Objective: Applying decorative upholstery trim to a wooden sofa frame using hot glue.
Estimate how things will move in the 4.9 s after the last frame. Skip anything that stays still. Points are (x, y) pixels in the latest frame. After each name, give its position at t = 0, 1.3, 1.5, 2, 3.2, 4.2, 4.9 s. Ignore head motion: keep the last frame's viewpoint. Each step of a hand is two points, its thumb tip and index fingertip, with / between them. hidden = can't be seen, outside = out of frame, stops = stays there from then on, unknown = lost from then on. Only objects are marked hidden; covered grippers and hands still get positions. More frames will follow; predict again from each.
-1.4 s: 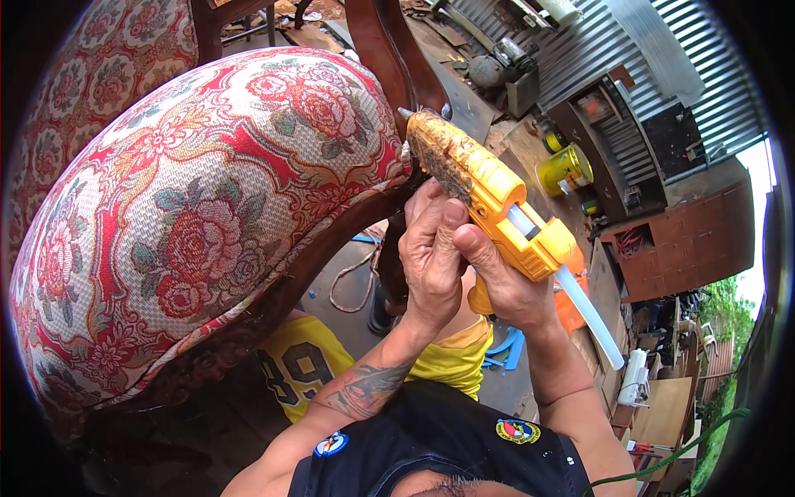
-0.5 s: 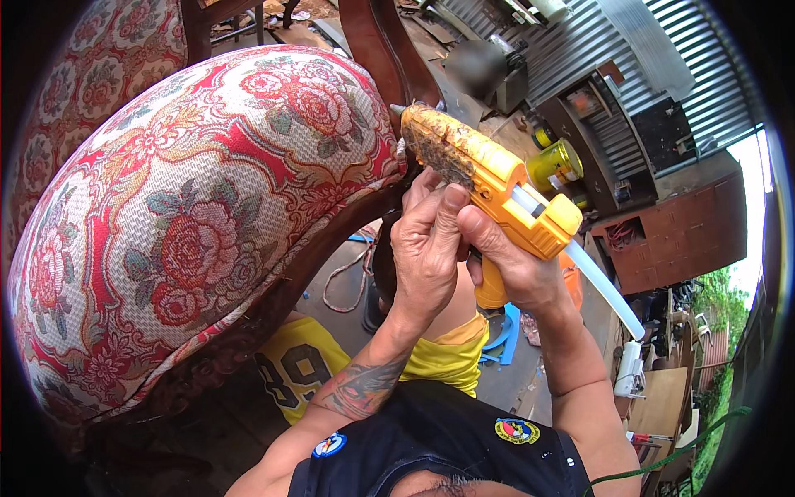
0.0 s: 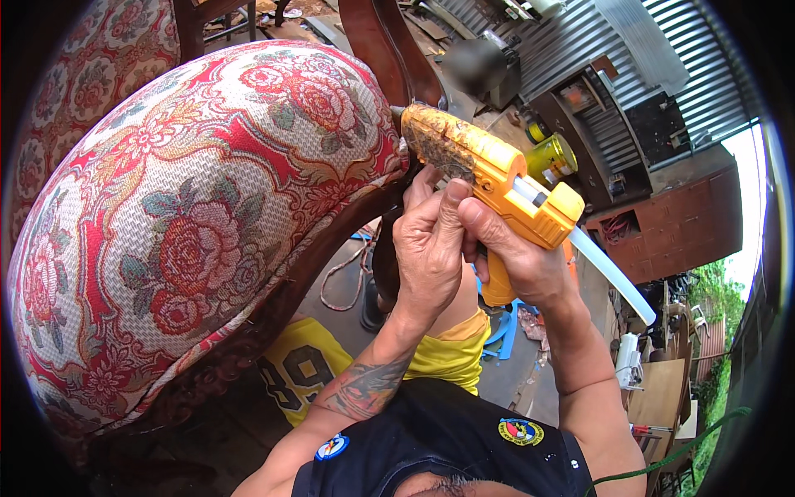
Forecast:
yellow hot glue gun: (491, 171) (496, 175) (495, 175) (498, 179) (504, 184) (538, 172) (535, 268)
left hand: (454, 193)/(477, 200) (466, 200)/(481, 209) (467, 202)/(481, 212) (472, 205)/(482, 205) (477, 207)/(504, 229) (503, 214)/(514, 213) (494, 275)/(493, 261)

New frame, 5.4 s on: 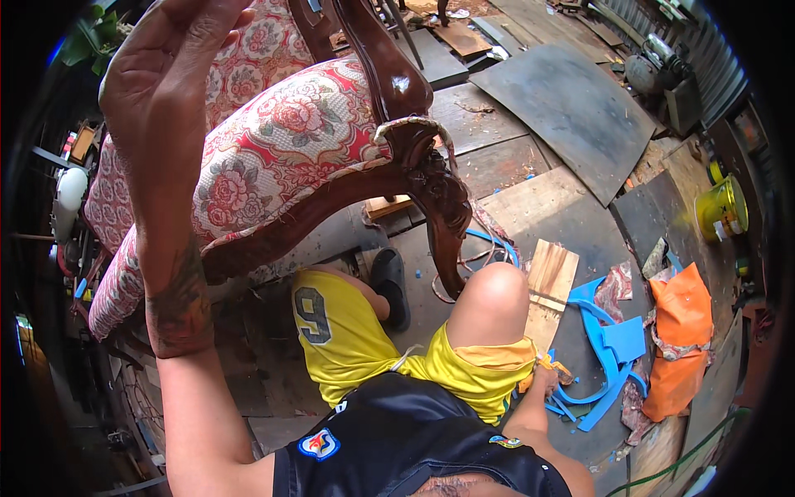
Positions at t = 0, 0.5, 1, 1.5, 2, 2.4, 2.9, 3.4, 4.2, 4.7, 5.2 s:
floral fabric trim cord: (411, 121) (411, 121) (375, 98) (367, 93) (364, 100) (376, 98) (380, 96) (382, 95) (380, 106) (387, 112) (388, 113)
left hand: (213, 6)/outside (299, 84)/(295, 62) (361, 80)/(358, 45) (351, 109)/(343, 93) (389, 155)/(377, 146) (399, 162)/(391, 158) (399, 163)/(392, 160) (405, 149)/(388, 146) unknown
right hand: (542, 363)/(551, 374) (470, 148)/(466, 113) (402, 83)/(378, 67) (380, 53)/(366, 62) (376, 58)/(363, 69) (396, 54)/(382, 62) (392, 47)/(390, 54) (395, 43)/(400, 58) (383, 84)/(387, 84) (388, 90)/(384, 95) (400, 110)/(400, 107)

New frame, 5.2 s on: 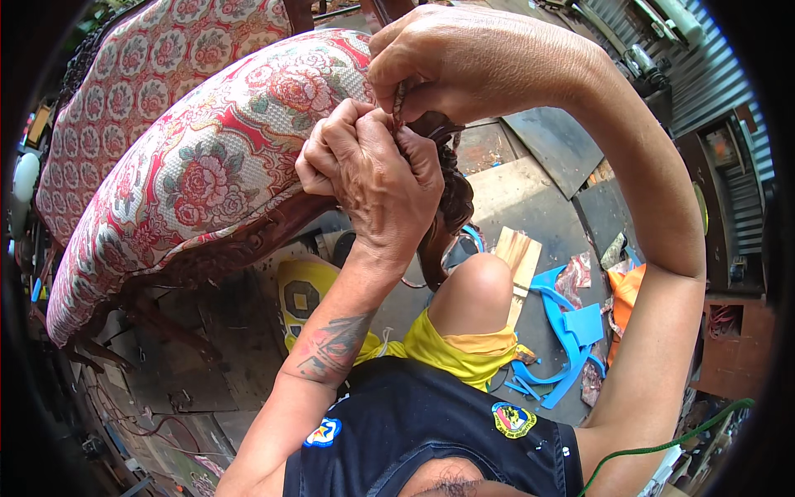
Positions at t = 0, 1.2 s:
right hand: (429, 105)/(426, 101) (424, 90)/(437, 82)

